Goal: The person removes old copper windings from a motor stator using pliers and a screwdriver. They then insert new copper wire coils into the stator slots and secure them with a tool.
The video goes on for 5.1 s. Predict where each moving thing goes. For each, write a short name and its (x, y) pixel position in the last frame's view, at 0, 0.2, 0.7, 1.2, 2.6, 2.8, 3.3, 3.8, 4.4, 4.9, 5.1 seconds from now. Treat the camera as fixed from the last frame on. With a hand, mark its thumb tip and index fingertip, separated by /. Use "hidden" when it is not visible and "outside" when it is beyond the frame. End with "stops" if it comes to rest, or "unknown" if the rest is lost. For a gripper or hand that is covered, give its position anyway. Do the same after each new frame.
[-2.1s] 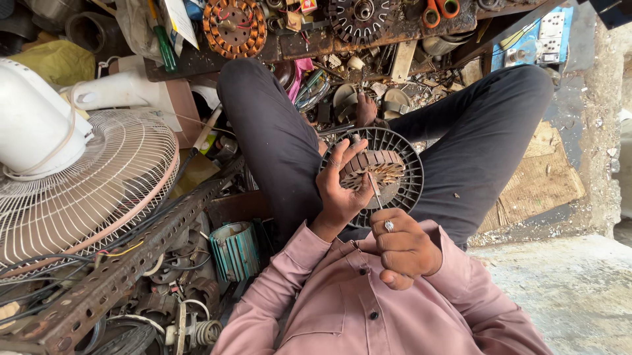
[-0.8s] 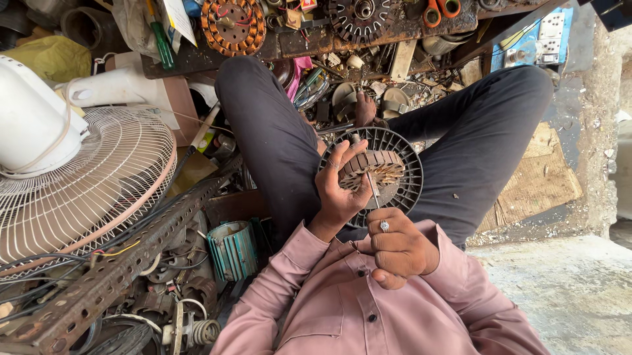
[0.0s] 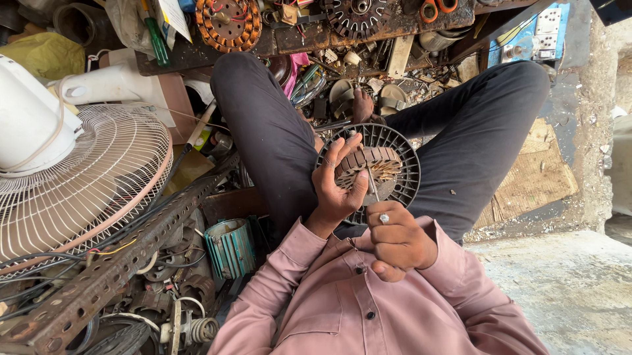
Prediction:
thin screwdriver: (377, 198) (379, 200) (375, 189) (372, 192) (373, 186) (373, 185) (366, 175) (372, 195) (369, 191) (374, 193) (396, 205)
left hand: (362, 171)/(342, 136) (362, 172)/(341, 137) (363, 171)/(342, 137) (363, 172)/(343, 138) (359, 165)/(340, 131) (359, 164)/(341, 132) (366, 171)/(345, 139) (355, 148)/(354, 111) (291, 16)/(286, 3) (314, 73)/(310, 45) (367, 147)/(372, 119)
right hand: (376, 262)/(385, 250) (381, 264)/(389, 251) (392, 236)/(397, 237) (374, 236)/(384, 239) (395, 227)/(390, 230) (395, 228)/(385, 228) (369, 210)/(373, 214) (367, 250)/(360, 241) (363, 249)/(359, 239) (381, 261)/(387, 251) (414, 279)/(409, 262)

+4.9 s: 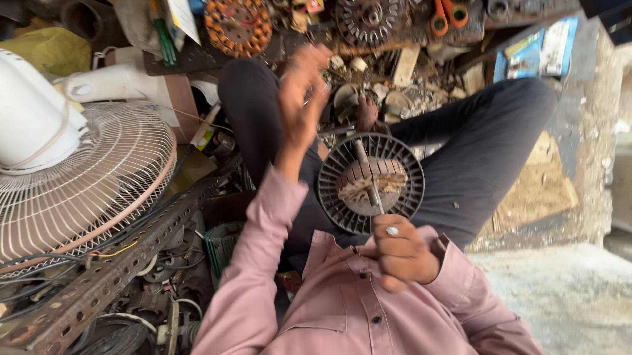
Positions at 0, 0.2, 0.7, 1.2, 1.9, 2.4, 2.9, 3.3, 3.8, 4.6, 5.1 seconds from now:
thin screwdriver: (380, 207) (402, 220) (386, 215) (382, 197) (387, 218) (390, 217) (379, 215) (380, 206) (385, 208) (391, 211) (393, 212)
left hand: (325, 84)/(321, 55) (375, 160)/(381, 132) (360, 168)/(372, 154) (353, 175)/(359, 153) (370, 189)/(356, 154) (371, 185)/(355, 153) (371, 183)/(356, 152) (363, 184)/(350, 149) (360, 152)/(365, 131) (318, 50)/(317, 34) (370, 171)/(379, 147)
right hand: (386, 278)/(391, 265) (419, 297)/(413, 278) (395, 286)/(401, 270) (415, 245)/(407, 243) (398, 287)/(394, 272) (400, 285)/(395, 271) (382, 280)/(383, 268) (387, 264)/(370, 254) (395, 265)/(394, 259) (393, 273)/(402, 267) (399, 283)/(404, 272)

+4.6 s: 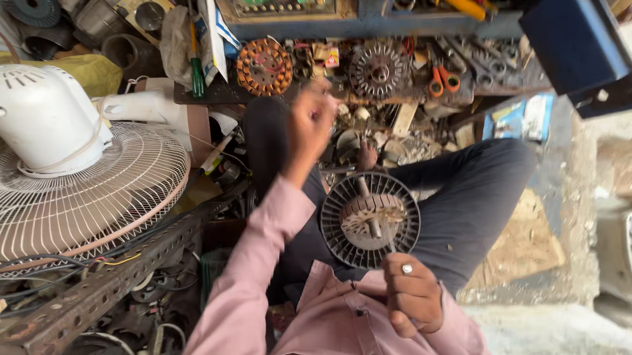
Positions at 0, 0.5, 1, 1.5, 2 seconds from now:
left hand: (334, 100)/(334, 87) (374, 208)/(383, 187) (372, 219)/(355, 180) (374, 218)/(356, 180) (371, 224)/(358, 184)
right hand: (392, 306)/(400, 303) (398, 316)/(402, 308) (386, 310)/(393, 303) (405, 293)/(401, 294) (396, 300)/(396, 301)

